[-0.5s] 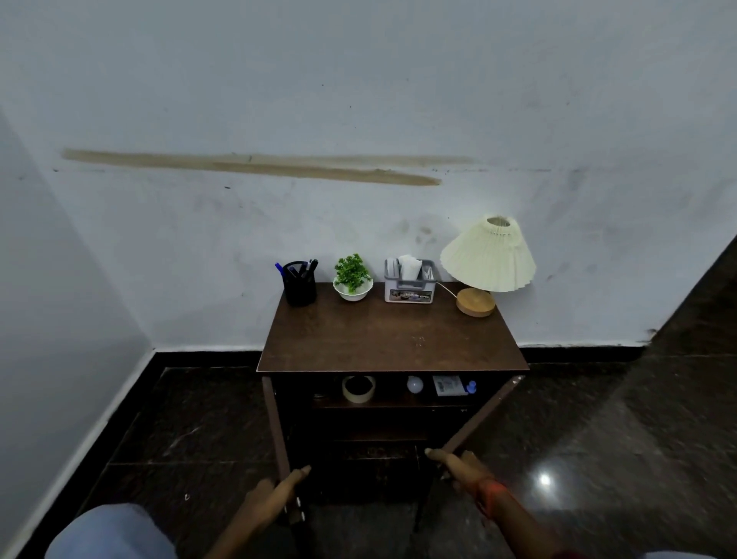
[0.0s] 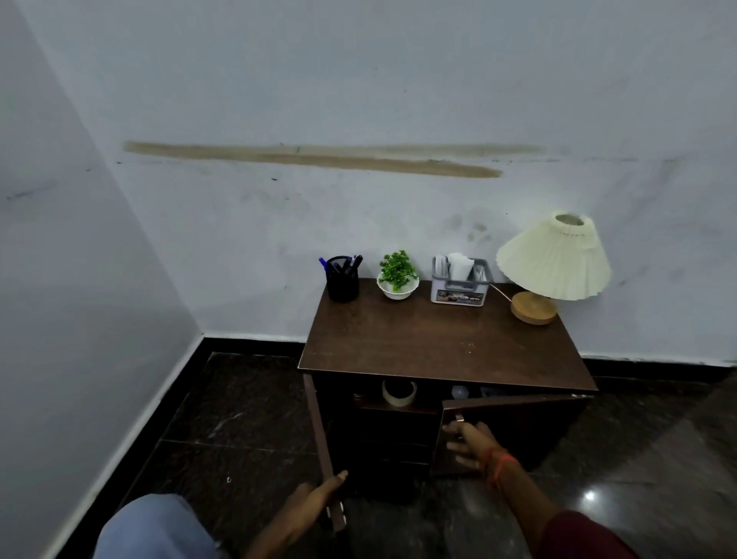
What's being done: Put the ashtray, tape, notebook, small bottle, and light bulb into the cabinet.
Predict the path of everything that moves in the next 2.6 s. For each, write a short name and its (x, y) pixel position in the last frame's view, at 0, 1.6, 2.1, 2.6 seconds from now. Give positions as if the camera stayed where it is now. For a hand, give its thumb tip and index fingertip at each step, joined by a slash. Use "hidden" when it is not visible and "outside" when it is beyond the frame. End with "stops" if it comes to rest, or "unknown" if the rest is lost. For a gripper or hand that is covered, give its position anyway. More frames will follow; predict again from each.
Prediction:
dark brown cabinet door: (327, 454) (363, 437) (369, 413) (369, 410)
left hand: (343, 478)/(333, 499) (406, 447)/(404, 455) (420, 416)/(408, 412) (423, 406)/(404, 395)

